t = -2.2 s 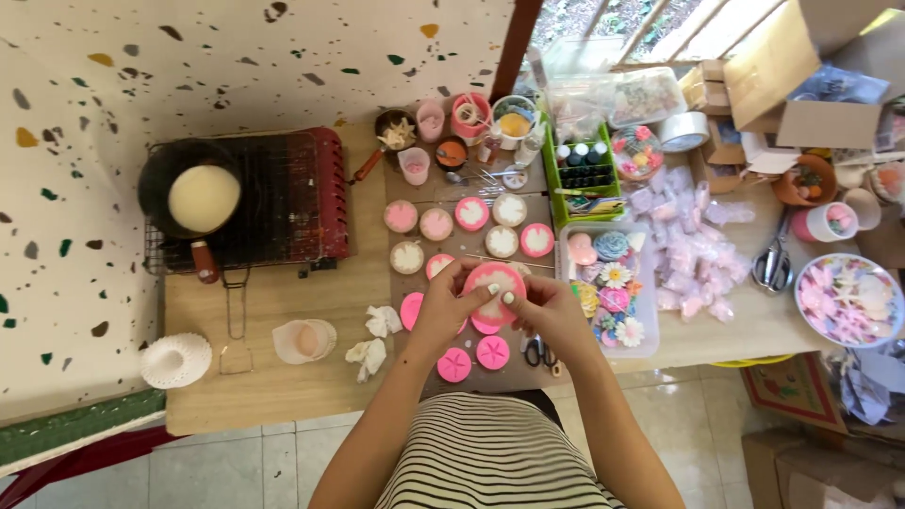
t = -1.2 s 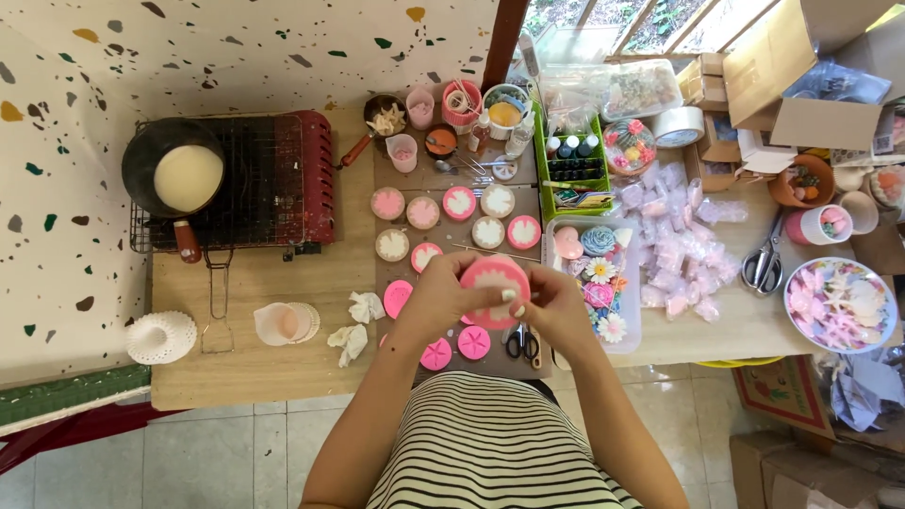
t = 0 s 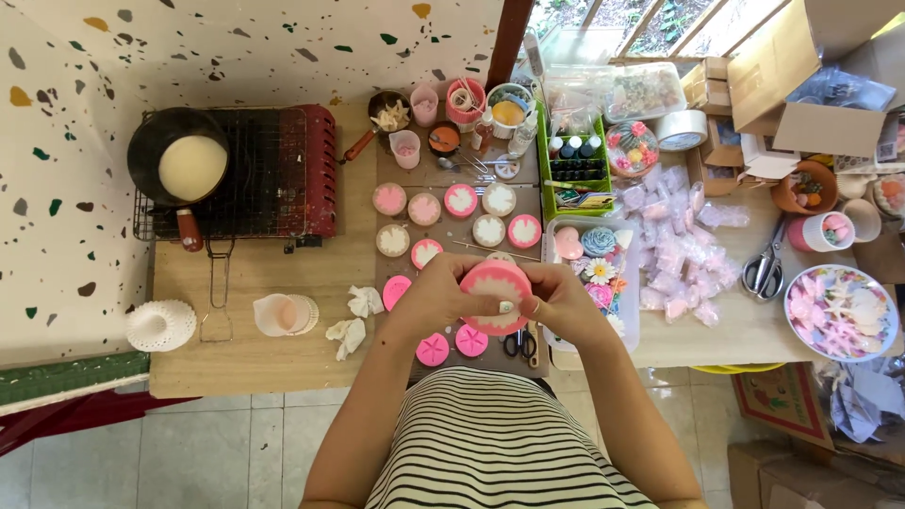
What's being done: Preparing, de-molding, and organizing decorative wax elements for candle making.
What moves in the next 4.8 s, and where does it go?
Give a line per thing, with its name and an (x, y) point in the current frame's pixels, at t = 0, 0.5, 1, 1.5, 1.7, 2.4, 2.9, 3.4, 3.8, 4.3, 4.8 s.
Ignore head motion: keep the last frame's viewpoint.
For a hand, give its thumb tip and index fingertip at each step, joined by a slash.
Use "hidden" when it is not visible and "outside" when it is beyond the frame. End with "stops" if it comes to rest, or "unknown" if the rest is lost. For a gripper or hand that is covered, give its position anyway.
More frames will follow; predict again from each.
pink silicone flower mold: (495, 296) (485, 267) (487, 293) (485, 274) (489, 281) (480, 273) (485, 293) (489, 308) (489, 314) (497, 262) (496, 292)
white wax flower: (495, 296) (485, 269) (487, 293) (486, 280) (489, 280) (477, 273) (484, 286) (489, 306) (487, 316) (496, 262) (496, 294)
left hand: (506, 308)/(506, 284) (492, 278)/(491, 257) (493, 300)/(496, 276) (493, 285)/(498, 263) (501, 289)/(495, 263) (489, 294)/(491, 262) (492, 307)/(494, 280) (494, 321)/(501, 294) (484, 333)/(506, 300) (472, 261)/(478, 252) (464, 272)/(479, 264)
right hand: (526, 304)/(501, 292) (508, 297)/(492, 277) (521, 307)/(499, 301) (506, 316)/(495, 300) (507, 300)/(498, 276) (498, 302)/(489, 287) (510, 317)/(496, 299) (517, 316)/(507, 309) (531, 320)/(502, 312) (514, 285)/(508, 264) (527, 258)/(503, 269)

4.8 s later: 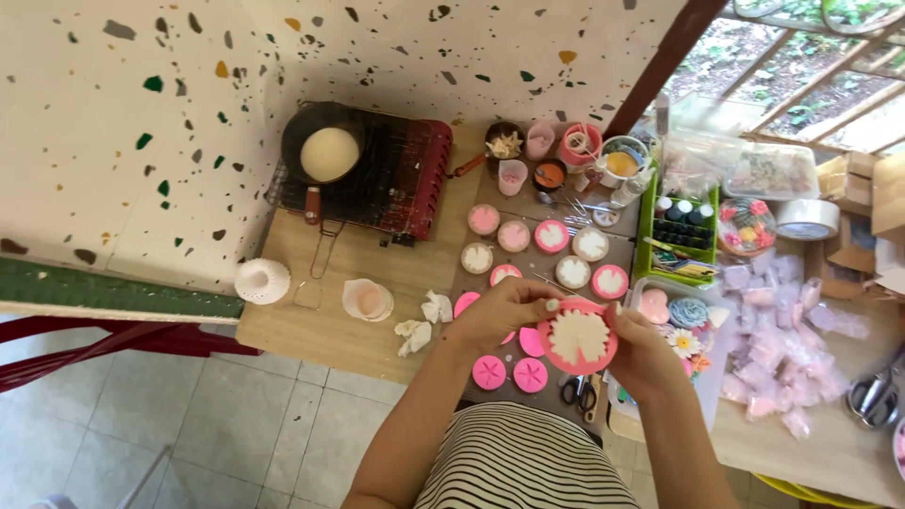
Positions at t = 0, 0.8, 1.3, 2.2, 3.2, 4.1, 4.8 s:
pink silicone flower mold: (578, 335) (597, 303) (609, 316) (593, 316) (583, 317) (535, 306) (525, 305)
white wax flower: (578, 336) (601, 309) (613, 323) (593, 328) (583, 326) (678, 367) (668, 411)
left hand: (555, 306)/(568, 303) (570, 306)/(577, 301) (573, 320)/(585, 318) (586, 302)/(585, 317) (564, 290)/(576, 307) (516, 308)/(520, 306) (512, 305)/(510, 304)
right hand: (617, 310)/(589, 315) (575, 333)/(624, 290) (585, 336)/(639, 294) (571, 343)/(614, 300) (568, 344)/(603, 303) (700, 379)/(676, 364) (664, 422)/(678, 410)

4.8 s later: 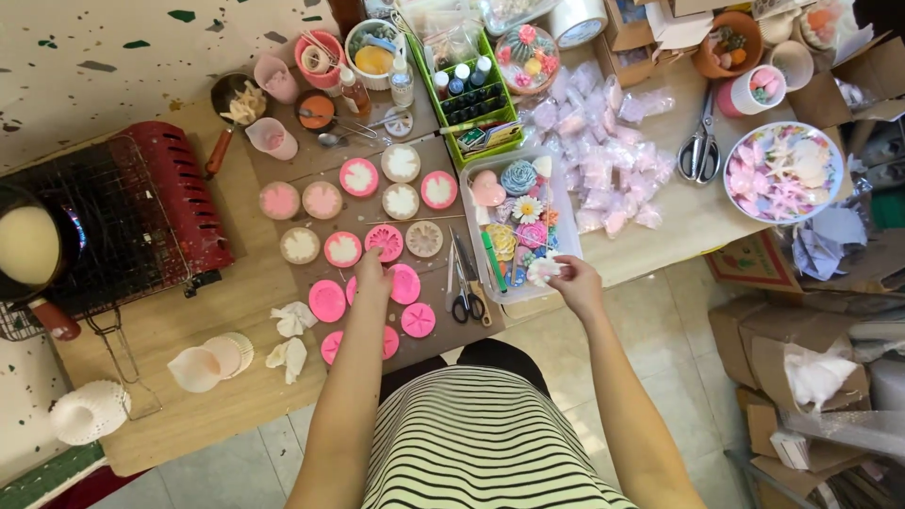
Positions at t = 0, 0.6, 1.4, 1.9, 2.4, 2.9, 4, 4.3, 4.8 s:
white wax flower: (543, 271) (532, 271) (519, 269) (519, 269) hidden hidden hidden hidden hidden
pink silicone flower mold: (342, 247) (342, 247) (334, 244) (333, 227) (363, 301) (377, 331) (377, 325) (380, 309) (375, 313)
white wax flower: (342, 247) (342, 247) (334, 244) (333, 227) (361, 300) (377, 328) (377, 325) (379, 309) (374, 315)
left hand: (377, 246)/(377, 245) (315, 272)/(324, 273) (353, 261)/(320, 224) (362, 242)/(317, 211) (369, 334)/(355, 245) (381, 350)/(386, 310) (378, 326)/(396, 303) (376, 306)/(398, 287) (365, 290)/(396, 286)
right hand: (548, 278)/(556, 260) (548, 271)/(550, 257) (601, 282)/(606, 277) (553, 261)/(536, 264) (396, 288)/(388, 271) (424, 269)/(413, 296) (412, 314)/(401, 316) (422, 308)/(410, 303) (412, 332)/(408, 317)

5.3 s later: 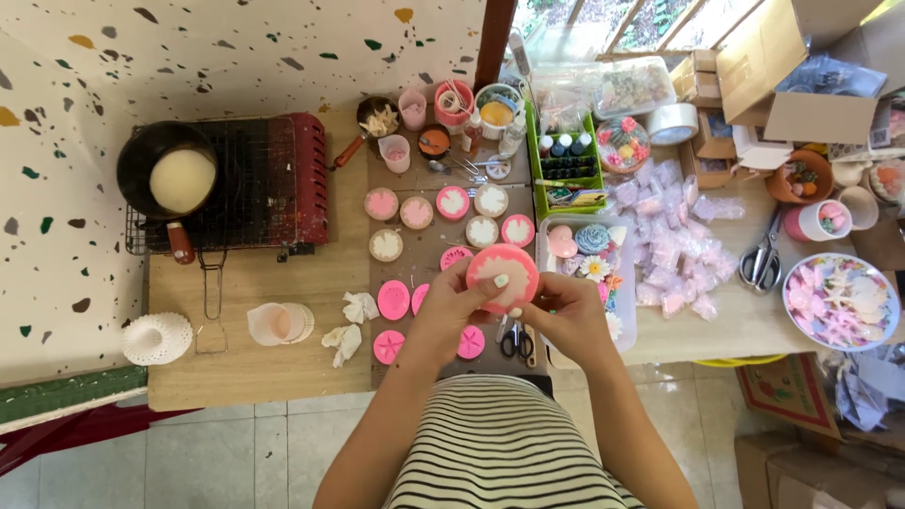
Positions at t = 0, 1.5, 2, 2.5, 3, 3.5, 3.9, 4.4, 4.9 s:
pink silicone flower mold: (502, 279) (493, 312) (494, 292) (495, 295) (496, 289) (507, 286) (512, 286) (514, 298) (510, 308)
white wax flower: (502, 280) (491, 311) (493, 292) (494, 295) (495, 289) (508, 287) (512, 285) (509, 297) (503, 310)
left hand: (495, 277)/(499, 271) (485, 272)/(494, 303) (476, 261)/(500, 284) (488, 258)/(500, 286) (479, 257)/(496, 276) (483, 261)/(501, 275) (483, 259)/(504, 275) (485, 269)/(508, 273) (487, 276)/(510, 284)
right hand: (519, 311)/(523, 298) (511, 330)/(502, 326) (513, 328)/(501, 311) (500, 331)/(496, 313) (507, 323)/(499, 305) (498, 308)/(524, 258) (502, 312)/(530, 255) (504, 317)/(529, 268) (496, 326)/(521, 281)

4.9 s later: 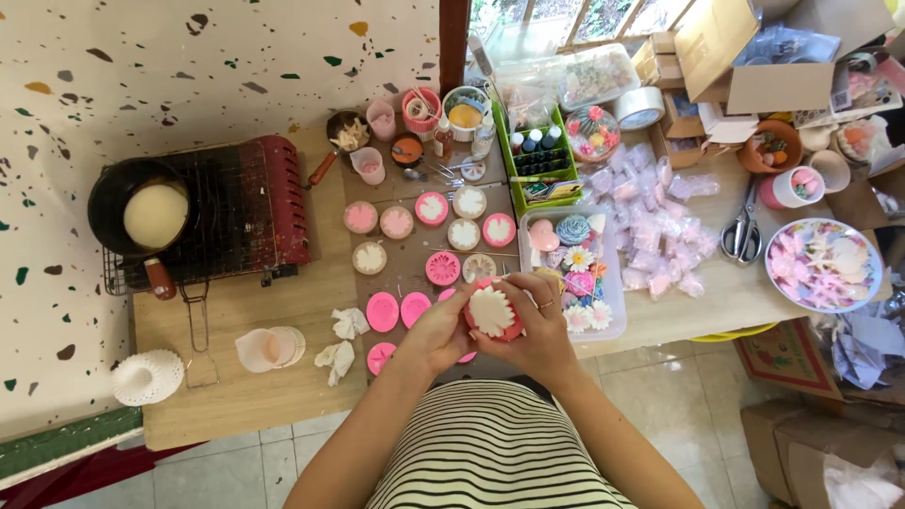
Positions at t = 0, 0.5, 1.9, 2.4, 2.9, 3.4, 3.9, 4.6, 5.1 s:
pink silicone flower mold: (492, 310) (479, 304) (421, 303) (427, 314) (465, 301) (527, 298) (424, 263) (396, 271) (403, 263)
white wax flower: (491, 311) (488, 310) (596, 289) (571, 310) (593, 319) stops
left hand: (468, 279)/(492, 285) (463, 289)/(477, 297) (401, 303)/(410, 299) (406, 319)/(415, 316) (442, 311)/(450, 305) (490, 262)/(519, 263) (381, 334)/(386, 331) (288, 371)/(280, 358) (304, 301)/(298, 281)
right hand: (477, 329)/(497, 283) (487, 325)/(493, 295) (587, 297)/(613, 270) (556, 327)/(561, 289) (510, 302)/(503, 296) (521, 322)/(528, 302) (426, 261)/(434, 243) (379, 253)/(382, 253) (267, 336)/(259, 312)

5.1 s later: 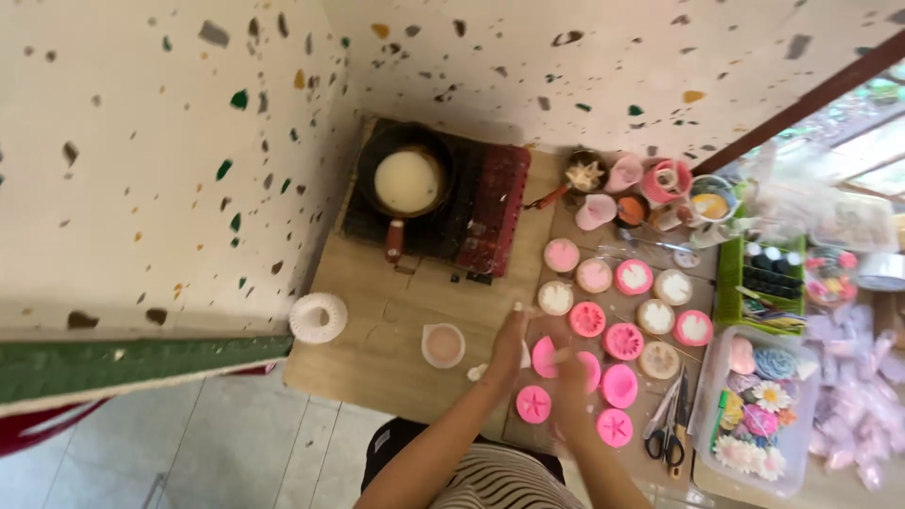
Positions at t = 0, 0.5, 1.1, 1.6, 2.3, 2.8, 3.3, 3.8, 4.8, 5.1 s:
small metal pot of wax scraps: (585, 171) (585, 171) (581, 170) (559, 111) (495, 158) (495, 150) stops
beige silicone mold with white wax: (554, 297) (554, 297) (554, 297) (554, 297) (554, 297) (554, 295) (553, 293) (546, 299) (689, 384) (683, 386)
left hand: (527, 322)/(519, 298) (385, 301)/(398, 300) (396, 246)/(387, 244) (406, 242)/(396, 244) (403, 250)/(391, 249) (395, 325)/(400, 339) (409, 337)/(388, 330) (424, 365)/(406, 351) (734, 410)/(724, 383) (737, 411)/(725, 384)
right hand: (534, 352)/(517, 321) (563, 235)/(556, 234) (560, 201)/(556, 202) (554, 189)/(544, 181) (512, 223)/(503, 220) (520, 225)/(518, 225) (544, 308)/(574, 282) (560, 291)/(545, 305) (728, 385)/(717, 389) (734, 382)/(705, 362)

